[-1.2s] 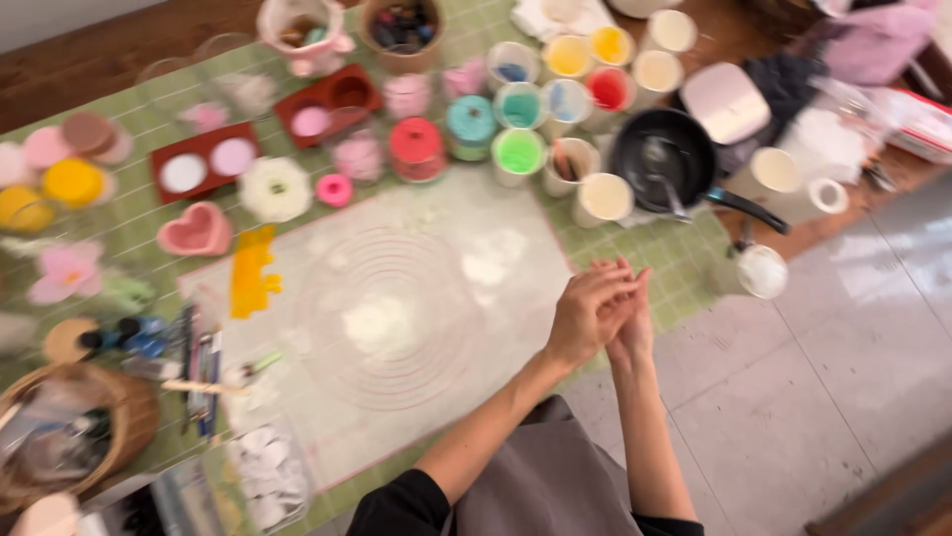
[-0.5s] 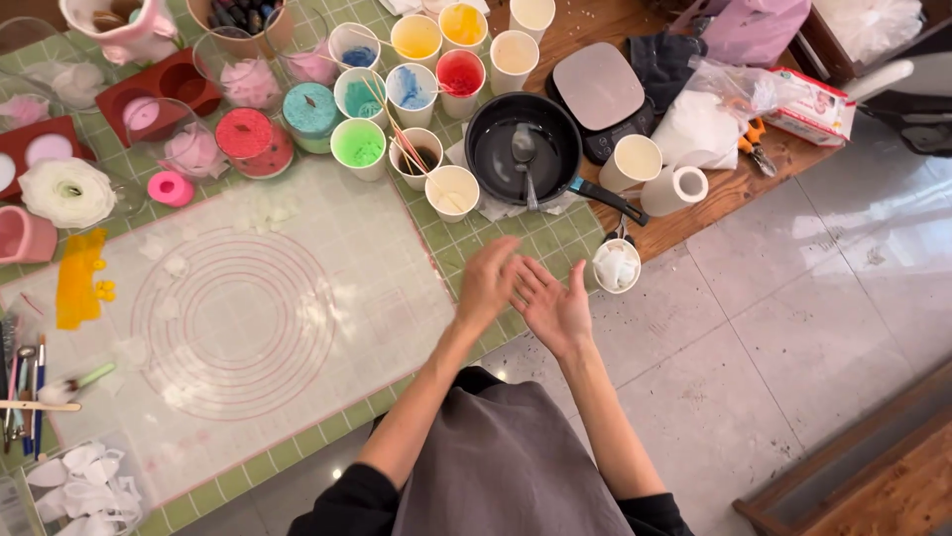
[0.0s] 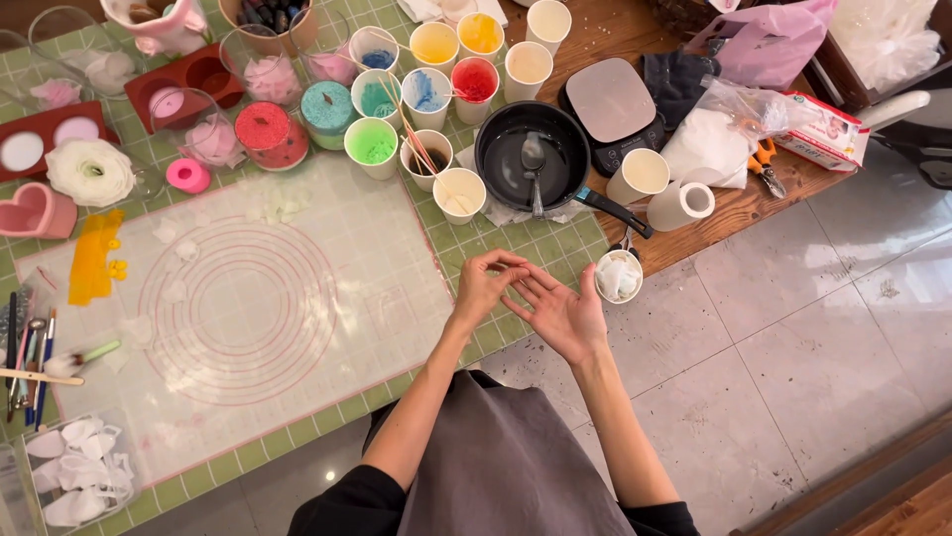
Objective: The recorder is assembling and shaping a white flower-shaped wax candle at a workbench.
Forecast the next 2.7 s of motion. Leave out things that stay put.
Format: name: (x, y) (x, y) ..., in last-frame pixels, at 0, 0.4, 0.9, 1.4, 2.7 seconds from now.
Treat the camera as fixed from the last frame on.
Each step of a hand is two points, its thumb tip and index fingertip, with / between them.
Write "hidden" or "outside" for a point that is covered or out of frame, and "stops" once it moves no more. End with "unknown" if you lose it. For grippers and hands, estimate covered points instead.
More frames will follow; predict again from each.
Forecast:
left hand: (524, 271)/(524, 262) (499, 235)/(509, 253) (497, 253)/(515, 254) (481, 259)/(499, 260) (389, 412)/(271, 228)
right hand: (596, 262)/(520, 261) (595, 260)/(520, 260) (534, 279)/(560, 242) (512, 293)/(513, 259) (609, 228)/(623, 183)

